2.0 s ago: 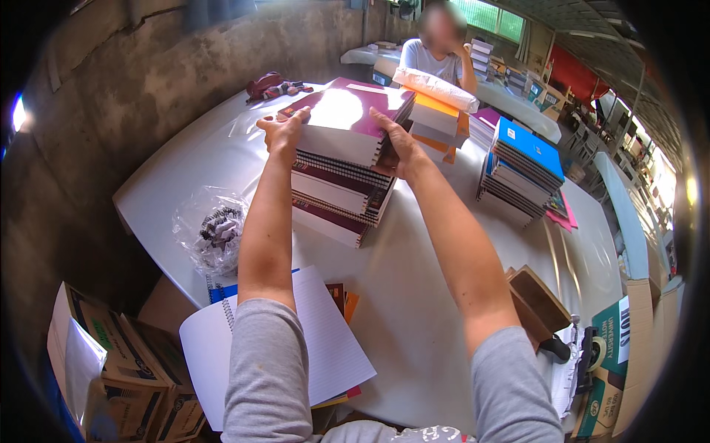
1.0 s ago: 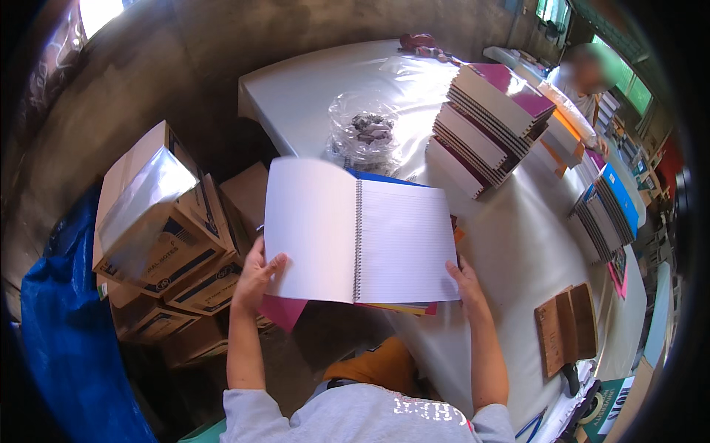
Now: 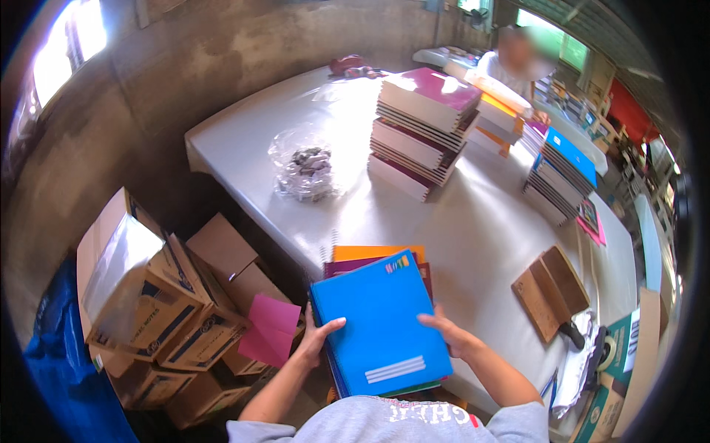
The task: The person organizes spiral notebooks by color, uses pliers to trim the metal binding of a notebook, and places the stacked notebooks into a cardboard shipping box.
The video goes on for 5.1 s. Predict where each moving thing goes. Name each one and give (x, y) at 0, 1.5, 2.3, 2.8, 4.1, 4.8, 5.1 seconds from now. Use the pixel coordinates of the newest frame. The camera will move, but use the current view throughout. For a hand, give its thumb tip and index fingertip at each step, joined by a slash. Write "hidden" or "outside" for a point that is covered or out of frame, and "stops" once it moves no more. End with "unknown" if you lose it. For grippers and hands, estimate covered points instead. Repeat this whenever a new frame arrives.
bundle of mixed-color spiral notebooks with blue and orange covers: (379, 323) (489, 301) (479, 304) (501, 295) (426, 285) (408, 310) (409, 310)
brown wooden jig: (550, 292) (550, 292) (550, 292) (550, 292) (542, 282) (534, 274) (534, 274)
blue-handled cutting pliers: (550, 387) (550, 387) (550, 387) (550, 387) (550, 387) (550, 387) (534, 371)
left hand: (344, 319)/(322, 301) (461, 287)/(468, 268) (448, 329)/(456, 297) (502, 316)/(489, 265) (403, 293)/(391, 273) (392, 342)/(385, 332) (393, 343)/(386, 332)
right hand: (424, 309)/(417, 306) (517, 351)/(546, 322) (512, 352)/(534, 326) (515, 334)/(530, 315) (552, 272)/(562, 255) (533, 386)/(542, 393) (514, 382)/(530, 377)

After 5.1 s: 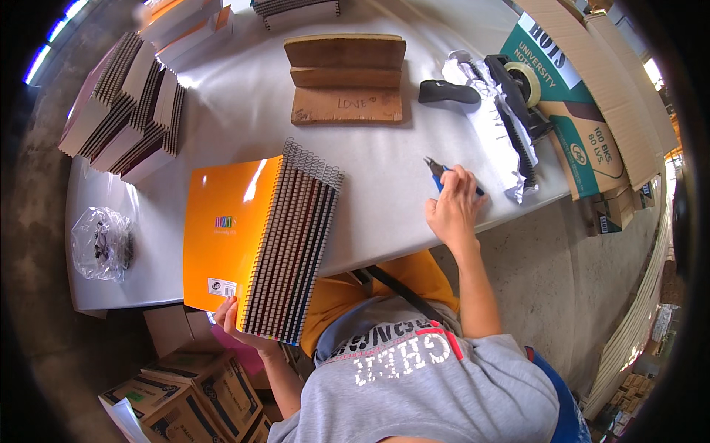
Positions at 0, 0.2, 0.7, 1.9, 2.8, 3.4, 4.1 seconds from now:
blue-handled cutting pliers: (443, 176) (432, 187) (415, 187) (365, 182) (359, 175) (357, 169) (354, 167)
right hand: (437, 199)/(450, 180) (435, 199)/(438, 177) (416, 200)/(406, 172) (380, 183)/(375, 174) (372, 184)/(365, 165) (371, 180)/(366, 159) (368, 178)/(363, 162)

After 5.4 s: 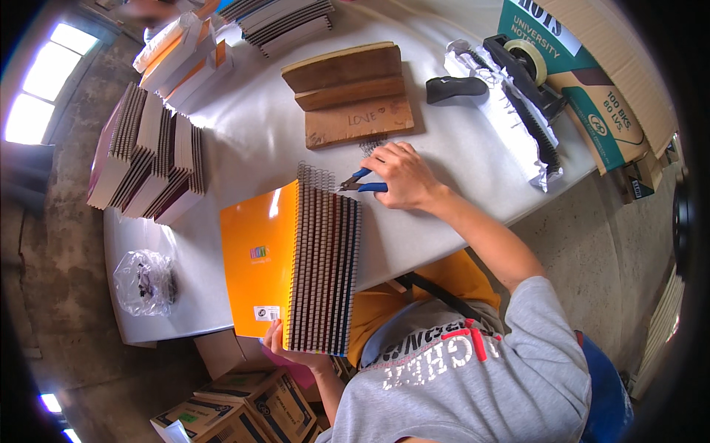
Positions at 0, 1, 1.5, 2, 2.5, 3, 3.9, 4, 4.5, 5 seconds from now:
blue-handled cutting pliers: (362, 182) (352, 181) (354, 180) (344, 184) (343, 175) (339, 176) (334, 174) (333, 176) (334, 176) (328, 174)
right hand: (377, 186)/(370, 170) (367, 186)/(359, 168) (371, 189)/(369, 176) (357, 186)/(355, 175) (355, 180)/(348, 159) (353, 180)/(348, 162) (347, 178)/(343, 160) (346, 179)/(341, 161) (347, 183)/(346, 170) (341, 181)/(337, 162)

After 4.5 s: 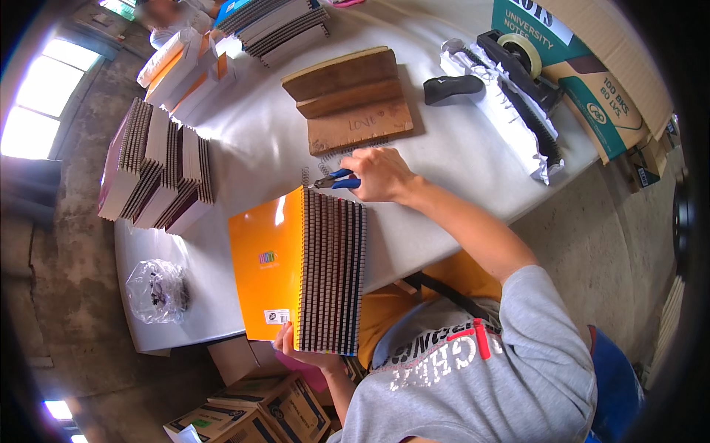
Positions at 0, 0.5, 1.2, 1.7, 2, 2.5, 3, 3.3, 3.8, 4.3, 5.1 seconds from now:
bundle of mixed-color spiral notebooks with blue and orange covers: (298, 267) (298, 266) (297, 273) (252, 285) (258, 286) (255, 294) (242, 273) (234, 266) (232, 267) (235, 267) (211, 286)
blue-handled cutting pliers: (337, 179) (332, 178) (382, 161) (447, 193) stops
bunch of spiral wire clippings: (346, 153) (346, 153) (346, 153) (346, 153) (346, 153) (346, 153) (346, 153) (343, 164) (346, 162) (341, 172) (129, 238)
small spiral wire clipping: hidden hidden (234, 124) (234, 124) (234, 124) (235, 130) (365, 133) hidden hidden hidden hidden
left hand: (320, 319)/(289, 329) (317, 319)/(289, 329) (293, 328)/(272, 331) (203, 322)/(190, 321) (213, 327)/(197, 326) (224, 322)/(204, 324) (229, 329)/(208, 327) (228, 321)/(201, 321) (229, 320)/(201, 318) (235, 317)/(209, 313) (213, 318)/(198, 308)
right hand: (350, 186)/(349, 173) (345, 184)/(340, 166) (396, 172)/(389, 146) (401, 212)/(387, 160) (255, 144)/(235, 127) (237, 131)/(240, 130) (372, 139)/(373, 129) (342, 177)/(354, 137) (341, 171)/(345, 148) (333, 181)/(331, 165) (133, 264)/(122, 252)

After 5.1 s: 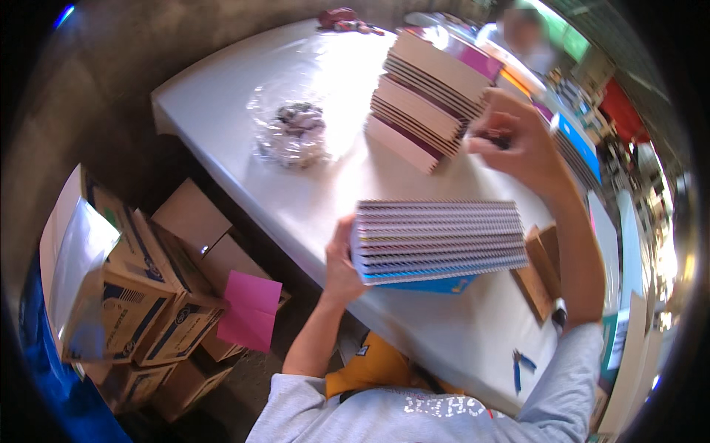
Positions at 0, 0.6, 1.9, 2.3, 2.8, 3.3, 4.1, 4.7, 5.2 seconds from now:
bundle of mixed-color spiral notebooks with blue and orange covers: (437, 245) (430, 253) (414, 321) (408, 316) (422, 309) (441, 276) (482, 288) (477, 294) (449, 291)
blue-handled cutting pliers: (520, 367) (520, 367) (520, 367) (520, 367) (520, 367) (520, 367) (520, 367) (514, 360) (547, 367)
bunch of spiral wire clippings: (493, 137) (301, 111) (301, 111) (301, 111) (301, 111) (301, 111) (301, 111) (301, 111) hidden
small spiral wire clipping: hidden hidden (324, 257) (270, 168) (211, 83) (211, 83) hidden hidden hidden
left hand: (386, 253)/(368, 216) (412, 269)/(387, 225) (408, 358)/(404, 328) (406, 354)/(401, 324) (408, 329)/(393, 295) (402, 305)/(376, 255) (445, 291)/(444, 231) (435, 267)/(449, 234) (417, 241)/(428, 216)
right hand: (472, 145)/(483, 129) (302, 28)/(329, 29) (364, 264)/(350, 259) (333, 164)/(322, 156) (500, 235)/(450, 214) (487, 305)/(521, 254) (483, 338)/(512, 314) (507, 361)/(531, 349) (535, 367)/(552, 355)

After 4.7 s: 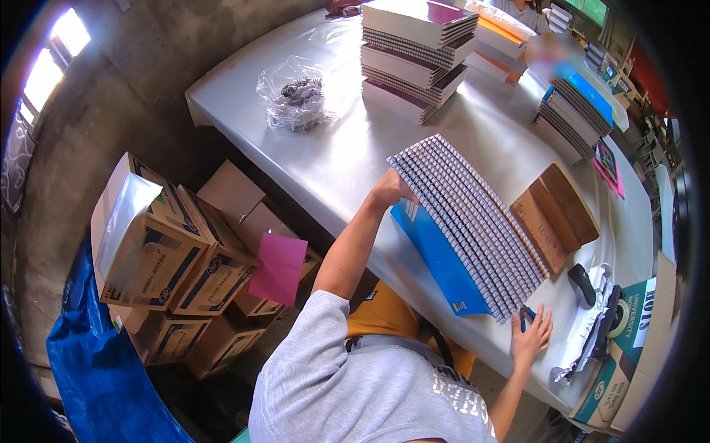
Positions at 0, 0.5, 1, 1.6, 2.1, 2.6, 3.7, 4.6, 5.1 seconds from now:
bundle of mixed-color spiral notebooks with blue and orange covers: (466, 230) (439, 229) (436, 234) (430, 240) (434, 240) (424, 243) hidden (430, 239) (433, 236)
blue-handled cutting pliers: (525, 318) (556, 322) (574, 264) (565, 272) (557, 275) (554, 275) (542, 295) stops
left hand: (418, 202)/(430, 170) (396, 177)/(408, 156) (394, 157)/(410, 146) (384, 154)/(400, 144) (386, 156)/(402, 146) (373, 154)/(395, 148) unknown
right hand: (517, 318)/(544, 307) (540, 321)/(559, 307) (581, 259)/(573, 235) (573, 289)/(589, 283) (571, 279)/(572, 262) (560, 270)/(559, 248) (563, 316)/(580, 297) (549, 281)/(543, 261) (556, 292)/(557, 272)

